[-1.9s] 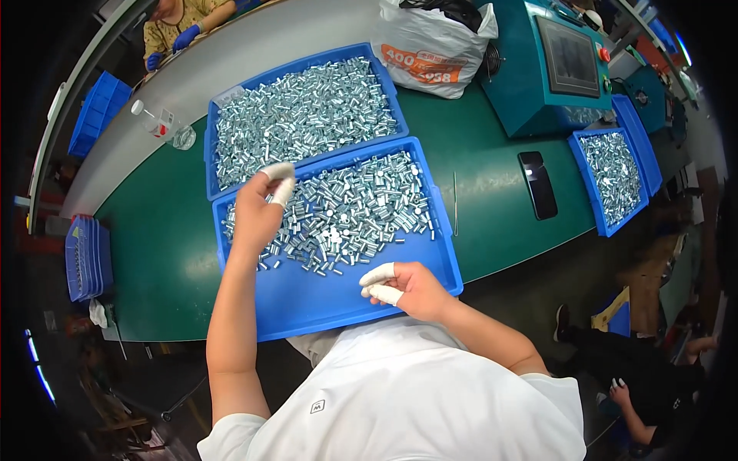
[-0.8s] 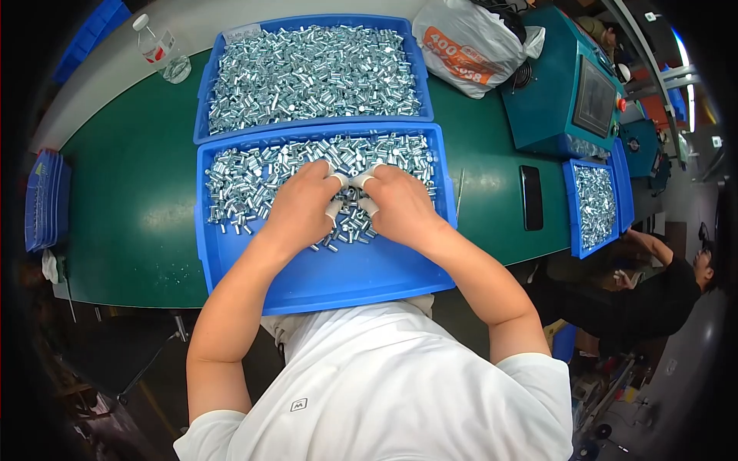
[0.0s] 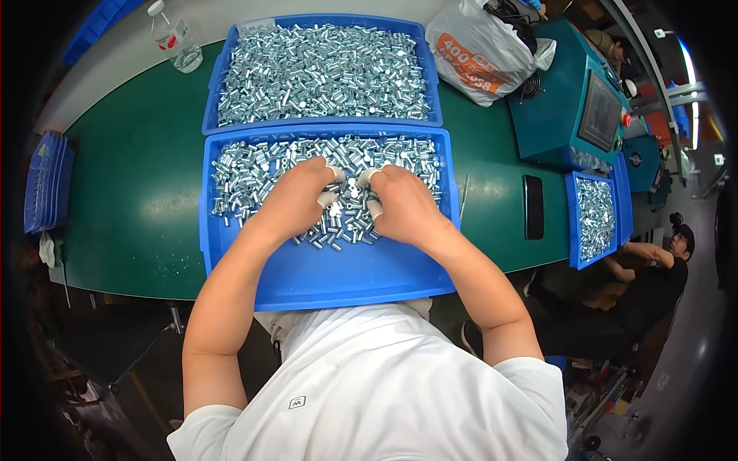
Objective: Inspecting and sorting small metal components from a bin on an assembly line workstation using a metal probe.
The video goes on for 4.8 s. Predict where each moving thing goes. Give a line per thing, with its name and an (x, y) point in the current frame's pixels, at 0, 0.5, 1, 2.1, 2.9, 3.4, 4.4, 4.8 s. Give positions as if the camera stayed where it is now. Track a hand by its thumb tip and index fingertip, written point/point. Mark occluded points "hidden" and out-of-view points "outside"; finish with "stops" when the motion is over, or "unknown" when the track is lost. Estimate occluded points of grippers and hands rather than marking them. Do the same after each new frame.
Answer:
bunch of small silver metal sleeves: hidden hidden hidden hidden (373, 197) (375, 215) (370, 215) (367, 211)
left hand: (331, 196)/(341, 177) (318, 176)/(328, 164) (315, 190)/(324, 183) (323, 175)/(323, 166) (333, 191)/(338, 184) (366, 217)/(379, 208) (363, 219)/(370, 211) (366, 216)/(369, 205)
right hand: (380, 201)/(368, 184) (380, 199)/(376, 190) (376, 194)/(373, 186) (375, 194)/(369, 190) (377, 193)/(371, 188) (379, 199)/(368, 195) (377, 221)/(366, 200) (372, 222)/(375, 211)

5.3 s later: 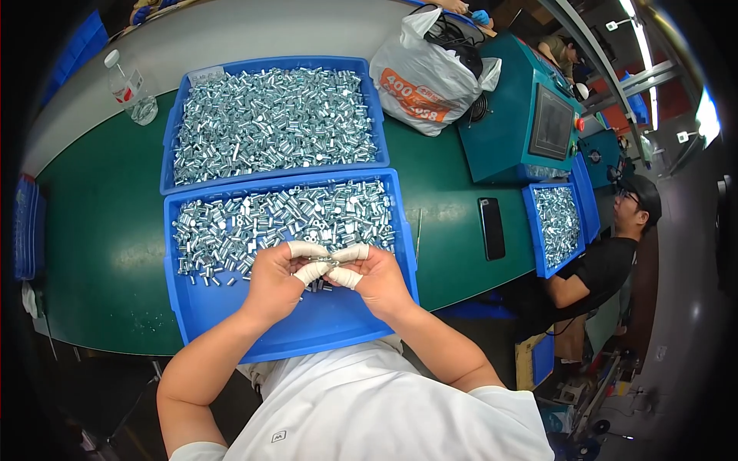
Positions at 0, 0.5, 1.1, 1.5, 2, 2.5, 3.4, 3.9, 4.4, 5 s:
bunch of small silver metal sleeves: (326, 262) (332, 269) (335, 276) (347, 308) (352, 335) (353, 332) (352, 331) (350, 331) (349, 326) (347, 320)
left hand: (325, 265)/(327, 254) (329, 273)/(332, 260) (332, 283)/(336, 274) (346, 315)/(345, 307) (348, 339)/(345, 329) (349, 338)/(346, 324) (349, 337)/(346, 322) (347, 338)/(346, 321) (349, 338)/(345, 320) (348, 330)/(342, 317)
right hand: (331, 272)/(331, 257) (335, 278)/(333, 264) (342, 287)/(337, 274) (354, 315)/(352, 302) (356, 339)/(358, 327) (359, 335)/(358, 325) (357, 340)/(358, 326) (354, 338)/(356, 326) (353, 335)/(355, 322) (353, 330)/(352, 315)

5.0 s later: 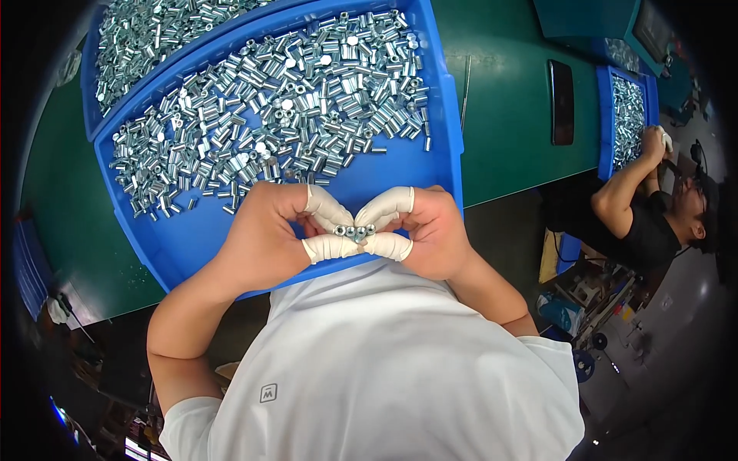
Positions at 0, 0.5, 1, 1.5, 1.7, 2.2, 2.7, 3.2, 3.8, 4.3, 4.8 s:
bunch of small silver metal sleeves: (354, 232) (358, 222) (351, 215) (327, 209) hidden hidden hidden hidden hidden hidden hidden
left hand: (355, 249)/(346, 228) (357, 237)/(350, 221) (355, 230)/(360, 200) (348, 205)/(355, 193) (318, 154)/(323, 150) (159, 9)/outside (267, 137)/(261, 102) (291, 115)/(292, 84) (285, 118)/(287, 102) (279, 114)/(283, 99) (270, 132)/(270, 125)
right hand: (363, 246)/(361, 223) (366, 232)/(361, 214) (361, 219)/(352, 167) (350, 225)/(342, 161) (360, 214)/(357, 147) (360, 211)/(347, 170) (353, 200)/(336, 174) (359, 75)/(337, 54) (365, 110)/(370, 97) (370, 114)/(357, 100) (356, 112)/(345, 101)

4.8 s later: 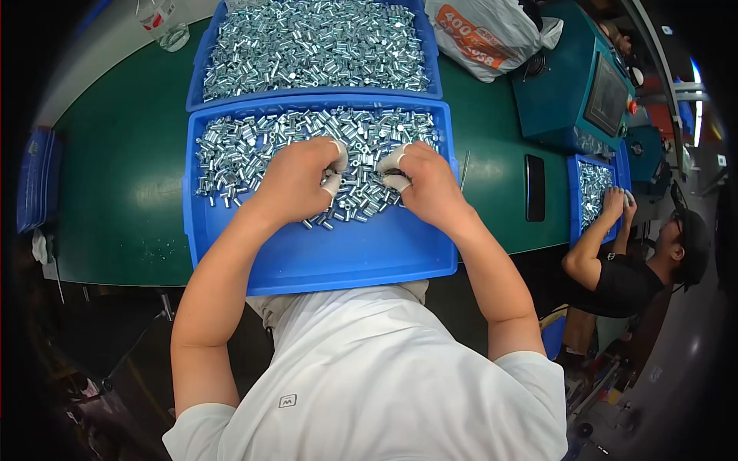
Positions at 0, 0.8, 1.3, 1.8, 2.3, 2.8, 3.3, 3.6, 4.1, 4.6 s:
bunch of small silver metal sleeves: (391, 173) (363, 185) (366, 192) (366, 193) (368, 184) (378, 180) (373, 187) (375, 193) (377, 200) (386, 232)
left hand: (332, 174)/(336, 168) (354, 191)/(351, 182) (356, 193)/(356, 183) (361, 195)/(357, 188) (356, 179)/(362, 167) (363, 186)/(368, 176) (365, 194)/(368, 179) (369, 202)/(371, 185) (366, 206)/(370, 193) (376, 237)/(381, 225)
right hand: (391, 178)/(387, 167) (366, 191)/(361, 182) (366, 196)/(364, 185) (364, 201)/(363, 188) (370, 191)/(369, 178) (377, 186)/(377, 172) (375, 192)/(373, 177) (377, 199)/(374, 182) (380, 205)/(382, 188) (390, 239)/(390, 225)

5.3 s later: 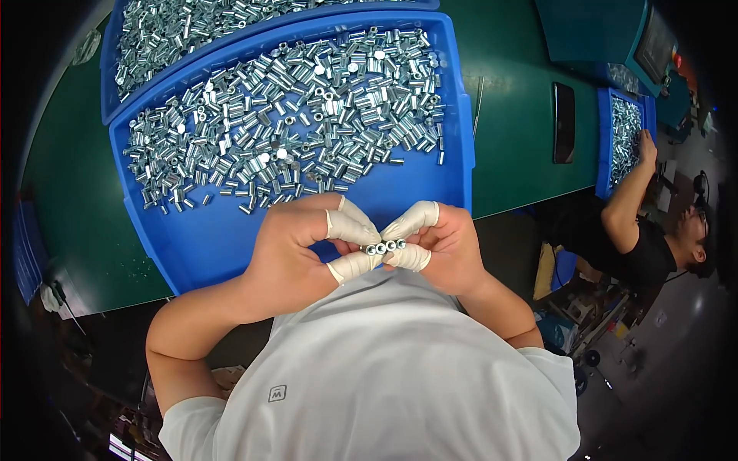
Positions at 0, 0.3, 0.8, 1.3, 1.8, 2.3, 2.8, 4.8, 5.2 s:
bunch of small silver metal sleeves: (385, 247) (384, 247) (383, 249) (382, 244) (384, 238) (379, 219) (376, 210) hidden hidden
right hand: (391, 254)/(388, 236) (386, 253)/(386, 236) (386, 255)/(385, 237) (388, 247)/(384, 230) (387, 246)/(387, 225) (381, 227)/(380, 208) (379, 217)/(373, 202) (376, 217)/(365, 218) (348, 112)/(338, 62)

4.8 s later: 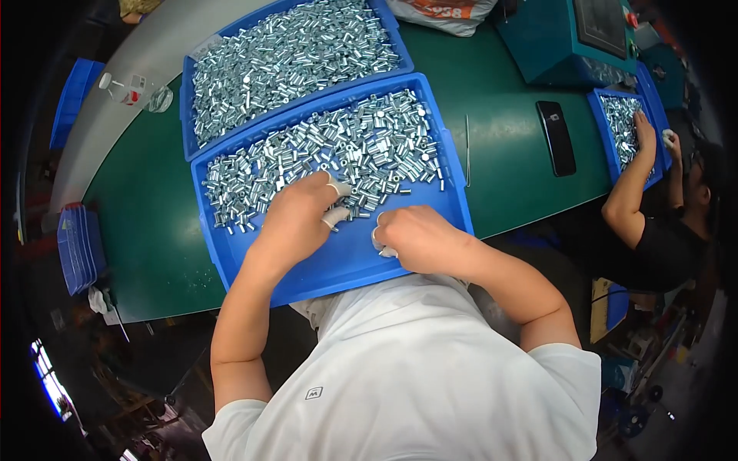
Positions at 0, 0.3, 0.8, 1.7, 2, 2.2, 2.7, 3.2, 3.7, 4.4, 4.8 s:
bunch of small silver metal sleeves: hidden hidden hidden hidden (342, 184) (351, 194) (388, 229) (383, 231) (380, 237) (382, 239) (388, 248)
left hand: (339, 204)/(342, 185) (339, 213)/(342, 199) (307, 179)/(308, 171) (303, 198)/(302, 188) (304, 202)/(311, 194) (306, 200)/(312, 191) (345, 222)/(344, 214) (355, 236)/(362, 231) (362, 244)/(363, 239) (373, 244)/(371, 231) (377, 255)/(377, 240)
right hand: (398, 243)/(389, 245) (351, 154)/(339, 122) (364, 190)/(359, 182) (350, 190)/(348, 180) (347, 187)/(342, 179) (357, 194)/(352, 185) (393, 228)/(389, 219) (392, 236)/(387, 224) (388, 240)/(381, 228) (386, 248)/(382, 236) (390, 256)/(388, 246)

